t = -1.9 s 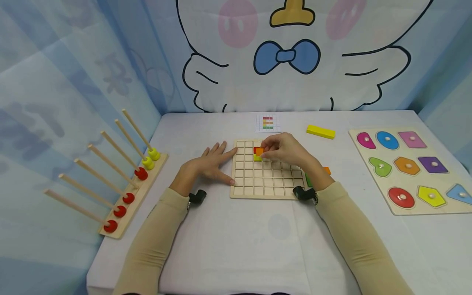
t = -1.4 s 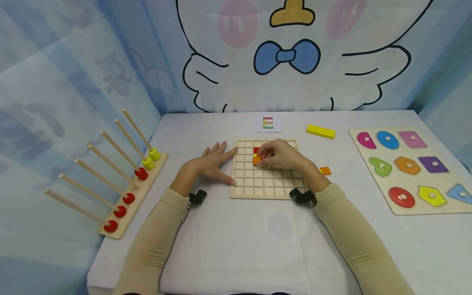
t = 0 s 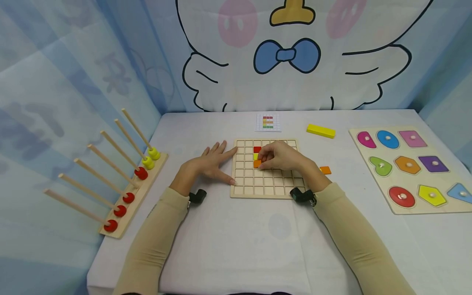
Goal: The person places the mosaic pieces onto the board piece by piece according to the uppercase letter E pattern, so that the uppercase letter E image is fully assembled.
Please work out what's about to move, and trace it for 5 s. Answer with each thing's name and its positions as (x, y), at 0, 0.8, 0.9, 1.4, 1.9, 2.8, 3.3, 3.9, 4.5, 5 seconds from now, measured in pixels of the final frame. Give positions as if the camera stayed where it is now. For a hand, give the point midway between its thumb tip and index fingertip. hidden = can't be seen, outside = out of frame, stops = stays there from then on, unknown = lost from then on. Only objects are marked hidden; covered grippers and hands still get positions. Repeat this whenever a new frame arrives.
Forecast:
orange square tile: hidden hidden hidden (308, 166) (308, 166) (307, 166) (308, 164) (308, 163) (308, 162) (305, 155)
right hand: (260, 165) (263, 156) (266, 154) (282, 153) (297, 152) (305, 164) (306, 164) (306, 163) (306, 160) (305, 151)

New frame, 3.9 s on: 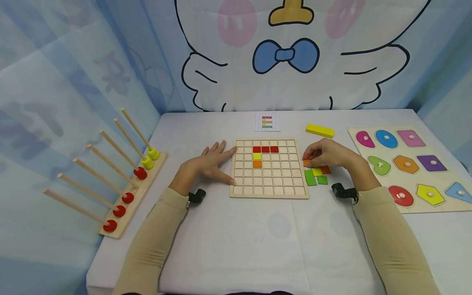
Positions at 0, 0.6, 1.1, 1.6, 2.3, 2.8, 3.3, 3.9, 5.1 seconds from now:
orange square tile: (307, 163) (307, 162) (304, 155) (296, 149) (282, 148) (274, 151) (272, 157) (270, 163) (266, 164)
right hand: (305, 162) (305, 159) (304, 151) (296, 146) (286, 149) (277, 153) (274, 159) (272, 165) (270, 166)

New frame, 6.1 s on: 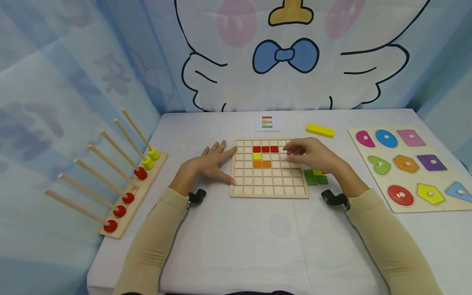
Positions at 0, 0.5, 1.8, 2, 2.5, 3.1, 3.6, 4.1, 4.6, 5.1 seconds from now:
orange square tile: (326, 172) (326, 172) (325, 170) (324, 170) (325, 168) (322, 160) (310, 151) (298, 150) (283, 150) (276, 149)
right hand: (286, 156) (304, 151) (321, 168) (321, 169) (321, 168) (319, 158) (309, 148) (301, 149) (286, 150) (280, 149)

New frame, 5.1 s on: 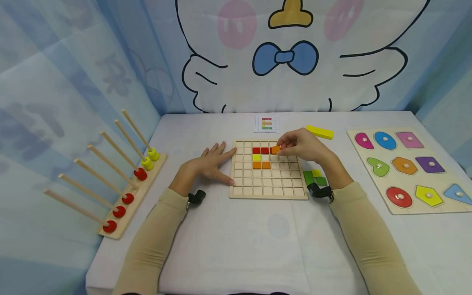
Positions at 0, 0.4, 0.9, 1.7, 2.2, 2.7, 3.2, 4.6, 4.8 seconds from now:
orange square tile: (276, 150) (277, 154) (276, 162) stops
right hand: (279, 150) (280, 155) (278, 163) (278, 166) (279, 167) (279, 165) (285, 151) (313, 170) (314, 171)

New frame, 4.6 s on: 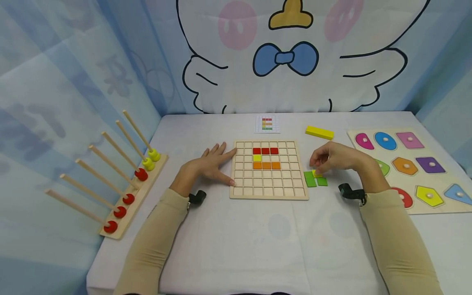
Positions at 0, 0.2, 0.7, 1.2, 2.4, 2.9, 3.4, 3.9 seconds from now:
yellow square tile: (316, 174) (315, 174) (315, 173) (315, 173) (308, 154) (299, 153) (291, 153) (278, 154)
right hand: (314, 170) (314, 171) (314, 173) (314, 173) (308, 151) (300, 151) (294, 154) (282, 155)

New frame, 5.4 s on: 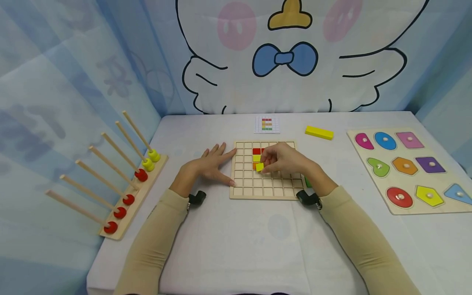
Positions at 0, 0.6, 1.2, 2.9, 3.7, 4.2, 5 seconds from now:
right hand: (264, 169) (261, 174) (261, 175) (295, 161) (307, 166) (308, 172) (307, 172)

